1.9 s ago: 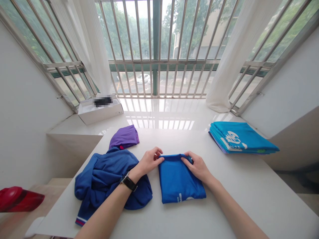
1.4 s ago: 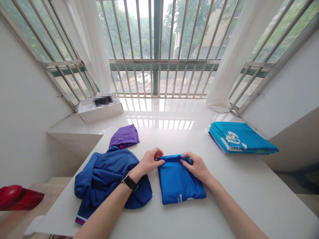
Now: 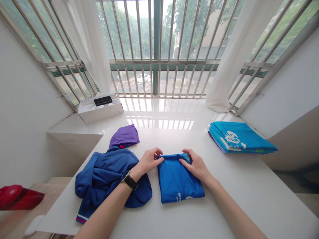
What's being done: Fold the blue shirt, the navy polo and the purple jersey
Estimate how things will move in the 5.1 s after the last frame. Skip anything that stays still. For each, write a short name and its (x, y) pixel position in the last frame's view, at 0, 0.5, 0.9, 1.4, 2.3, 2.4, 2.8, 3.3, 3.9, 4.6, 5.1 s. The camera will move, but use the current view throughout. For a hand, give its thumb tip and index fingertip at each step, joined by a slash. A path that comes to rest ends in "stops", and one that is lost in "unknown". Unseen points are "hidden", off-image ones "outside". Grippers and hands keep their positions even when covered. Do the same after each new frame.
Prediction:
bright blue folded shirt: (179, 179) (180, 179) (175, 168) (182, 172) (178, 170) (177, 170) (176, 165) (181, 165) (180, 165) (182, 166) (176, 168)
left hand: (164, 159)/(163, 156) (170, 164)/(172, 155) (168, 164)/(164, 150) (169, 162)/(170, 151) (164, 163)/(168, 154) (161, 161)/(167, 153) (161, 165)/(164, 157) (165, 178)/(163, 171) (164, 176)/(162, 173) (166, 163)/(172, 162) (167, 184)/(170, 164)
right hand: (182, 159)/(182, 152) (181, 157)/(178, 153) (189, 152)/(188, 142) (175, 166)/(176, 152) (176, 171)/(176, 157) (171, 173)/(173, 158) (173, 172)/(170, 160) (172, 180)/(170, 174) (170, 178)/(167, 176) (166, 189)/(164, 180) (176, 175)/(176, 157)

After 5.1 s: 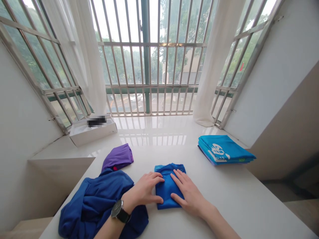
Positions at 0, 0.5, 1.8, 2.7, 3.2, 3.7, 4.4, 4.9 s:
bright blue folded shirt: (171, 186) (171, 185) (175, 185) (177, 189) (177, 189) (194, 180) (226, 145) (226, 144)
left hand: (163, 206)/(165, 183) (174, 188)/(173, 174) unknown
right hand: (172, 194)/(170, 175) (176, 189)/(172, 173) (180, 173)/(181, 167) (177, 173)/(173, 176) (189, 171)/(177, 176) (201, 163)/(194, 162) (229, 138)/(231, 142) (225, 137)/(223, 134)

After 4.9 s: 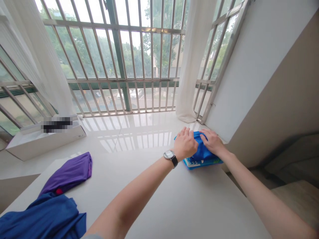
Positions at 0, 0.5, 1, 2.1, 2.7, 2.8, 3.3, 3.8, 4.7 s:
navy polo with striped trim: (42, 220) (42, 220) (42, 220) (131, 216) (139, 216) (136, 217) (137, 204) (130, 210) (143, 206)
left hand: (193, 140)/(190, 131) (204, 156)/(188, 137) (123, 167)/(121, 152) unknown
right hand: (200, 135)/(199, 132) (194, 140)/(195, 134) (188, 142)/(190, 136) (128, 185)/(127, 190) (131, 187)/(132, 189) (131, 185)/(132, 187) (166, 159)/(167, 162) (109, 219)/(118, 184) (154, 163)/(157, 164)

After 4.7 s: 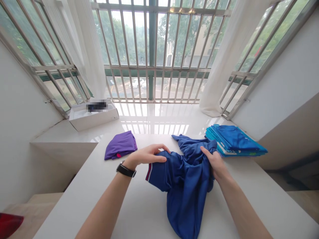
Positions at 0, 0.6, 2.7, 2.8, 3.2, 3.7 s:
navy polo with striped trim: (187, 176) (190, 193) hidden hidden outside (174, 207)
left hand: (167, 159)/(170, 154) (172, 154)/(178, 138) unknown
right hand: (201, 145)/(200, 147) (212, 162)/(208, 157) unknown

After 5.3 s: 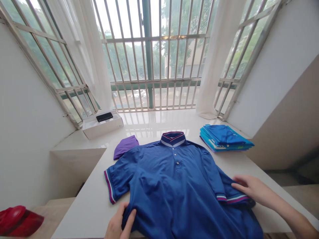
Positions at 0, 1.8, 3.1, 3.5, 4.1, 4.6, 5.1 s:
navy polo with striped trim: (179, 189) hidden (186, 185) (188, 199) (183, 198) (180, 189) (175, 181)

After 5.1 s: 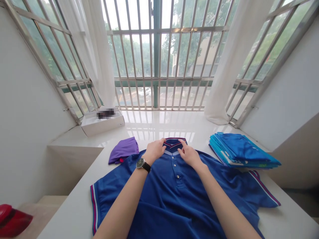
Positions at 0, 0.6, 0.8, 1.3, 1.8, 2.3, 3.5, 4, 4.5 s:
navy polo with striped trim: (177, 199) (178, 195) (178, 196) (178, 196) (177, 194) stops
left hand: (165, 147)/(165, 142) (163, 143)/(159, 147) (161, 149)/(161, 143) (163, 142)/(160, 149) (162, 136)/(163, 142) (160, 134)/(161, 136) (170, 140)/(168, 130) (169, 136)/(168, 133) (170, 141)/(170, 139)
right hand: (180, 149)/(179, 141) (188, 145)/(190, 150) (187, 149)/(191, 149) (188, 144)/(189, 147) (189, 140)/(190, 142) (191, 140)/(188, 140) (172, 147)/(173, 145) (182, 144)/(180, 145) (179, 150)/(178, 146)

